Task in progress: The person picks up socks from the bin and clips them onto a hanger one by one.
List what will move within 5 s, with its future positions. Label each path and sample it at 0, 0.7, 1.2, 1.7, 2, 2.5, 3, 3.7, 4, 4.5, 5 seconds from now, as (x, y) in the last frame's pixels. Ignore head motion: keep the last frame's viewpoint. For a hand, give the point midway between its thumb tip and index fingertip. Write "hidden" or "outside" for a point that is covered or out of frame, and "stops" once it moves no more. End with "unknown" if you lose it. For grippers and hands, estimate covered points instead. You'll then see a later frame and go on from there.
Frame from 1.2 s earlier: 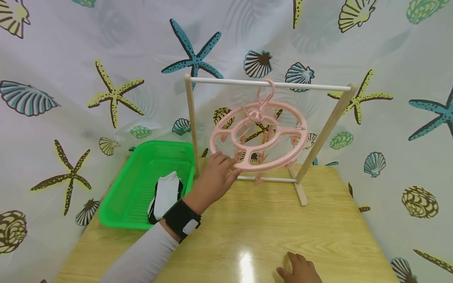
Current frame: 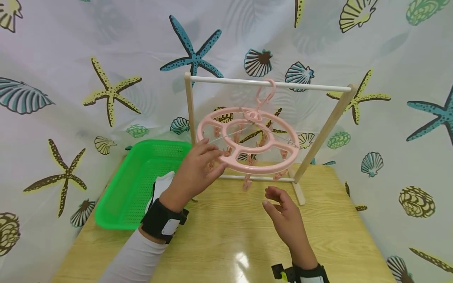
white sock: (162, 186) (162, 186) (162, 186) (162, 186) (162, 186) (162, 199) (167, 200) (173, 190) (192, 174) (229, 211) (246, 220)
left hand: (226, 160) (221, 159) (221, 159) (203, 158) (173, 164) (167, 173) (171, 179) (183, 171) (193, 172) (223, 209) (243, 211)
right hand: (264, 191) (243, 178) (242, 178) (242, 178) (244, 179) (247, 180) (250, 181) (249, 181) (249, 181) (252, 181) (255, 183)

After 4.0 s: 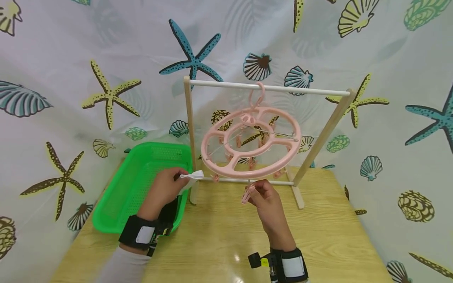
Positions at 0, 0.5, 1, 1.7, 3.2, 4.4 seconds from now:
white sock: (190, 181) (228, 217) (245, 226) (242, 218) (238, 215) (240, 220)
left hand: (192, 176) (222, 212) (241, 215) (246, 200) (243, 175) (240, 177)

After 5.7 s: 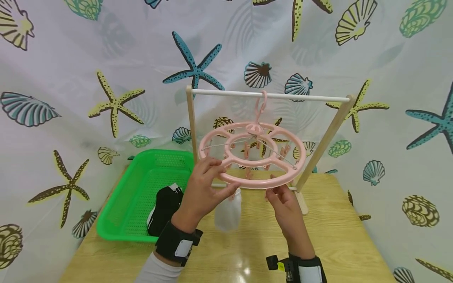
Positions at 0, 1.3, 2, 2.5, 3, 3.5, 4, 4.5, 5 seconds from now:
pink round clip hanger: (252, 152) (253, 152) (276, 148) (262, 149) (268, 149) (270, 149) (261, 149) (275, 149) (260, 149)
black sock: (163, 210) (163, 210) (163, 210) (163, 210) (171, 212) (176, 207) (197, 184) (219, 198) (243, 218)
left hand: (234, 178) (235, 180) (211, 180) (177, 173) (170, 191) (180, 183) (196, 173) (214, 185) (241, 202)
right hand: (268, 181) (269, 194) stops

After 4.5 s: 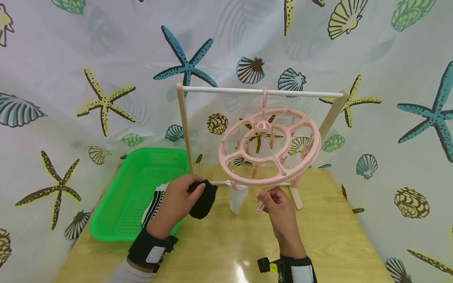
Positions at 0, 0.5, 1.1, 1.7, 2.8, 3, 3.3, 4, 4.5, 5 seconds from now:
pink round clip hanger: (268, 145) (254, 146) (268, 146) (255, 147) (255, 146) (257, 146) (263, 147) (261, 146) (259, 147) (256, 147)
black sock: (202, 200) (233, 218) (247, 220) (251, 219) (249, 220) (250, 221) (250, 223) (249, 224) (251, 223) (237, 207)
left hand: (207, 183) (235, 199) (248, 205) (253, 206) (248, 198) (245, 188) (250, 177) (248, 179) (244, 175) (238, 173)
right hand: (262, 192) (263, 191) (259, 191) (260, 192) (257, 193) (257, 193) (255, 192) (252, 191) (253, 190) (271, 190)

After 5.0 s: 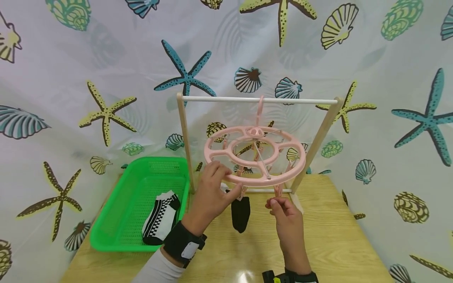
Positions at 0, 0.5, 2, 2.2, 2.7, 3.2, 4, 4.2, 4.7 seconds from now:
left hand: (237, 179) (234, 177) (230, 174) (229, 174) (229, 176) (227, 177) (221, 175) (209, 176) (175, 183)
right hand: (270, 196) (283, 183) (266, 187) (265, 189) stops

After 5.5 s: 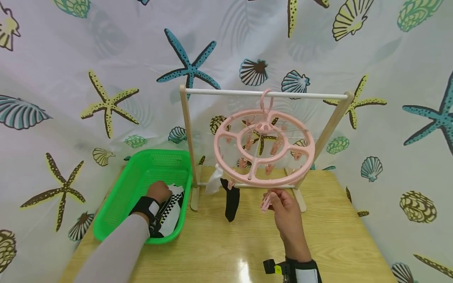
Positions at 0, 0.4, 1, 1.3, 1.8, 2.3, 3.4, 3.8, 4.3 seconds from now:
black and white checkered sock: (169, 212) (171, 210) (195, 190) (214, 198) (241, 219) (258, 220) (254, 220) stops
left hand: (171, 192) (176, 189) (196, 183) (213, 194) (239, 208) (253, 207) (250, 198) (257, 182) (254, 181)
right hand: (269, 189) (268, 189) (268, 189) (267, 189) (266, 189) (266, 190) (265, 187) (265, 187) (260, 188)

